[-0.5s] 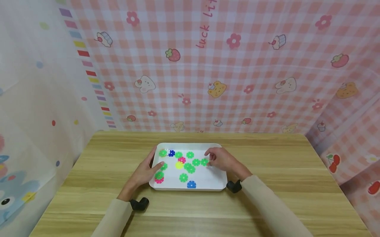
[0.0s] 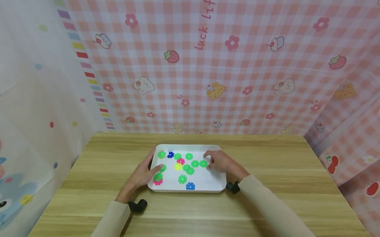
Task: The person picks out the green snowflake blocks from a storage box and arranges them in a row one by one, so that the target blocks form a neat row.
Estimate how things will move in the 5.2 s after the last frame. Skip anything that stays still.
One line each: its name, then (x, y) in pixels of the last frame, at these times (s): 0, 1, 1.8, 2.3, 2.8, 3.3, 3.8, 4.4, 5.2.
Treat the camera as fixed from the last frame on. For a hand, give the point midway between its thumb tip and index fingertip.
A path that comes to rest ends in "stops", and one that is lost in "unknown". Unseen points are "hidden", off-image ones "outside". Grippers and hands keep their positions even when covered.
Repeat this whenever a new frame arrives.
green snowflake block: (204, 164) (202, 164) (201, 166) (201, 166) (201, 166) (202, 161) (221, 148) (231, 148) (231, 150)
right hand: (204, 161) (201, 162) (200, 164) (200, 164) (200, 164) (202, 158) (220, 145) (230, 146) (230, 147)

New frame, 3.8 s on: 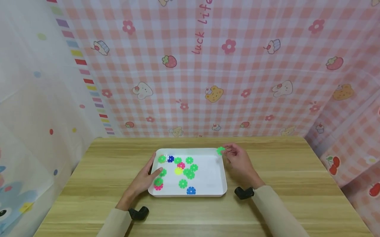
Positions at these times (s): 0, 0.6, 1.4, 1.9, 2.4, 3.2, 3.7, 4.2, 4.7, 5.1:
green snowflake block: (220, 151) (231, 150) stops
right hand: (220, 148) (230, 148) (230, 150) (231, 150) (230, 148) (192, 164) (188, 171) stops

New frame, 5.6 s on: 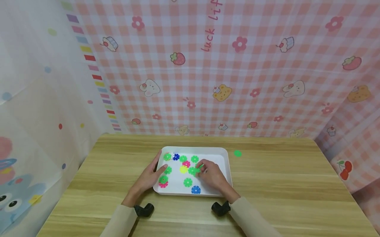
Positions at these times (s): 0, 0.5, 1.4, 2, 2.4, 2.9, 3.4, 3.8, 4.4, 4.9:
green snowflake block: (198, 170) (208, 161) (242, 148) (249, 151) (247, 152) stops
right hand: (196, 169) (206, 159) (239, 146) (246, 148) (244, 149) (244, 150) (244, 150) (245, 150) (240, 147) (215, 146)

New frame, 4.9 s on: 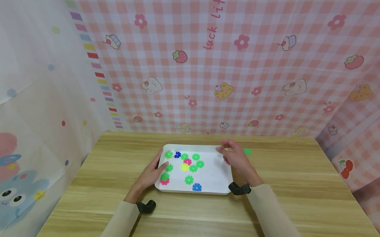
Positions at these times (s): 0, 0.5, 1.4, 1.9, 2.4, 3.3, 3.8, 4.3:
green snowflake block: (200, 164) (200, 164) (200, 164) (200, 164) (201, 164) (202, 164) (208, 155) (224, 146)
right hand: (216, 144) (201, 157) (198, 161) (198, 162) (199, 163) (201, 160) (207, 152) (222, 144)

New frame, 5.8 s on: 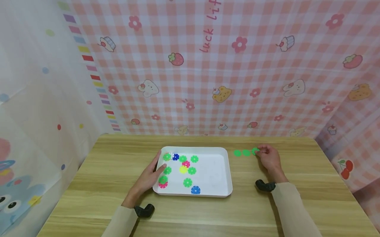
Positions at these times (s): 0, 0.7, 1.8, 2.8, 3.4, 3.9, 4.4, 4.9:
right hand: (252, 148) (252, 150) (242, 146) (188, 173) (186, 178) stops

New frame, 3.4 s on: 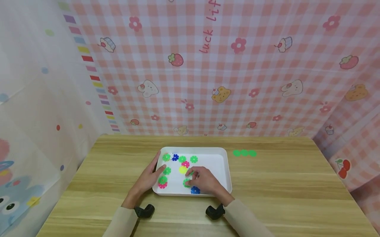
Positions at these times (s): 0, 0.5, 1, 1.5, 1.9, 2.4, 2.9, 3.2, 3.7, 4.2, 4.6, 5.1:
green snowflake block: (186, 182) (187, 182) (187, 182) (188, 181) (191, 177) (207, 164) (227, 154) (239, 151) (255, 149) (263, 151) (262, 152) (259, 153)
right hand: (185, 178) (186, 179) (187, 179) (187, 177) (191, 171) (205, 161) (225, 150) (237, 148) (252, 145) (259, 147) stops

